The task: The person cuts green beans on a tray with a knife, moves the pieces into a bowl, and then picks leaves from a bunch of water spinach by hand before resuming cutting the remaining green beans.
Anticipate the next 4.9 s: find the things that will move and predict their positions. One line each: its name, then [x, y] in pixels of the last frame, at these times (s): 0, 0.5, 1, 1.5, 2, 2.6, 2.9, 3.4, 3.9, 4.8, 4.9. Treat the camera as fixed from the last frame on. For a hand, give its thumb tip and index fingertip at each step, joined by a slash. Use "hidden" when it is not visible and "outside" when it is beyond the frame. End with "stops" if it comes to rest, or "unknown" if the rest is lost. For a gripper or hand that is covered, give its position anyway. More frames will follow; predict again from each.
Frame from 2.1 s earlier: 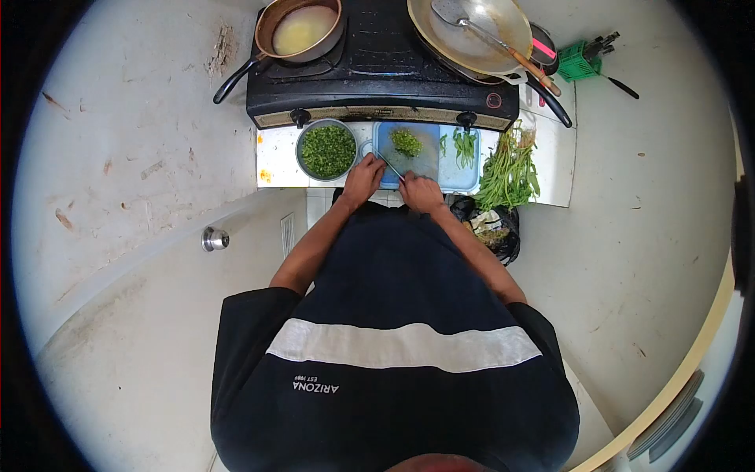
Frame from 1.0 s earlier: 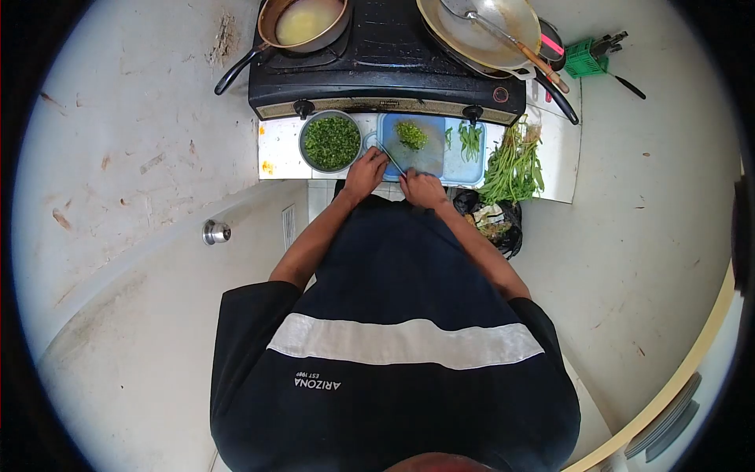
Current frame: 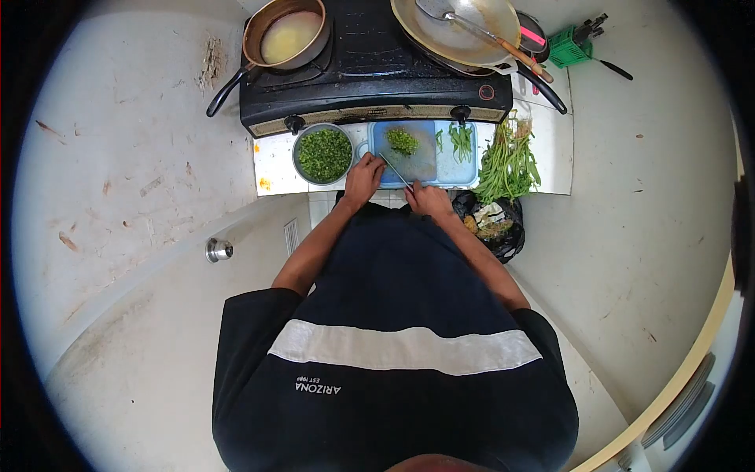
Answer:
kitchen knife with pink and black handle: [399, 175] [395, 168] [392, 169] [406, 165] [412, 167] [412, 169] [403, 166] [409, 167] [399, 172] stops
right hand: [406, 189]/[418, 185] [402, 181]/[413, 181] [398, 182]/[410, 181] [411, 177]/[422, 177] [423, 179]/[431, 176] [423, 177]/[432, 173] [412, 174]/[422, 171] [415, 180]/[426, 179] [404, 185]/[417, 185] stops

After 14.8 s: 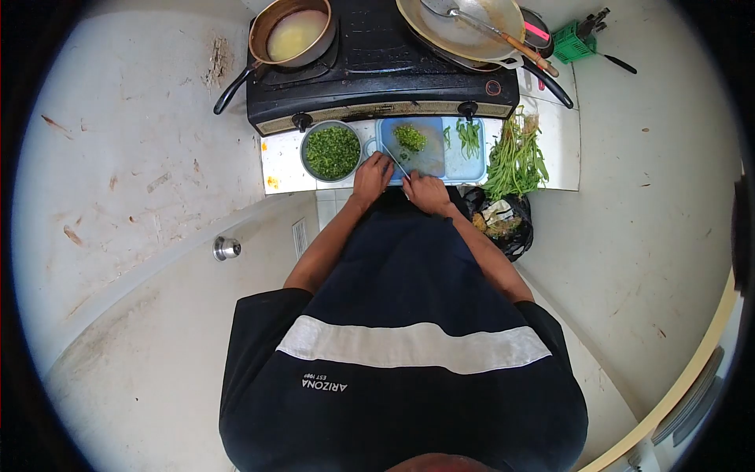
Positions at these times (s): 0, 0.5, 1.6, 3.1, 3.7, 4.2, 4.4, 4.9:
kitchen knife with pink and black handle: [400, 166] [398, 166] [402, 166] [401, 163] [398, 166] [399, 174] [401, 170] [415, 156]
left hand: [391, 163]/[390, 159] [391, 164]/[390, 162] [389, 161]/[387, 158] [391, 162]/[376, 158] [390, 164]/[377, 160] [390, 164]/[378, 161] [388, 164]/[377, 160] [402, 158]/[402, 142]
right hand: [404, 177]/[416, 179] [400, 176]/[413, 177] [406, 179]/[419, 180] [406, 176]/[418, 176] [402, 177]/[414, 176] [404, 184]/[416, 182] [407, 180]/[418, 179] [422, 169]/[433, 163]

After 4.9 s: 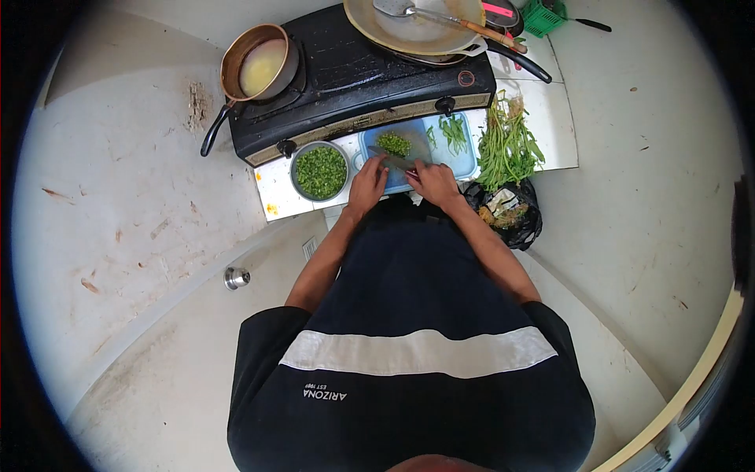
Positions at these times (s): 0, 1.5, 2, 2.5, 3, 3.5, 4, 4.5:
kitchen knife with pink and black handle: [400, 163] [411, 154] [430, 171] [468, 169] [481, 177] stops
left hand: [387, 167]/[384, 151] [385, 163]/[374, 132] [390, 164]/[387, 146] [432, 144]/[438, 137] [454, 140]/[464, 135] stops
right hand: [409, 174]/[419, 166] [423, 166]/[431, 166] [439, 180]/[448, 183] [474, 182]/[480, 186] [486, 191]/[490, 196] stops

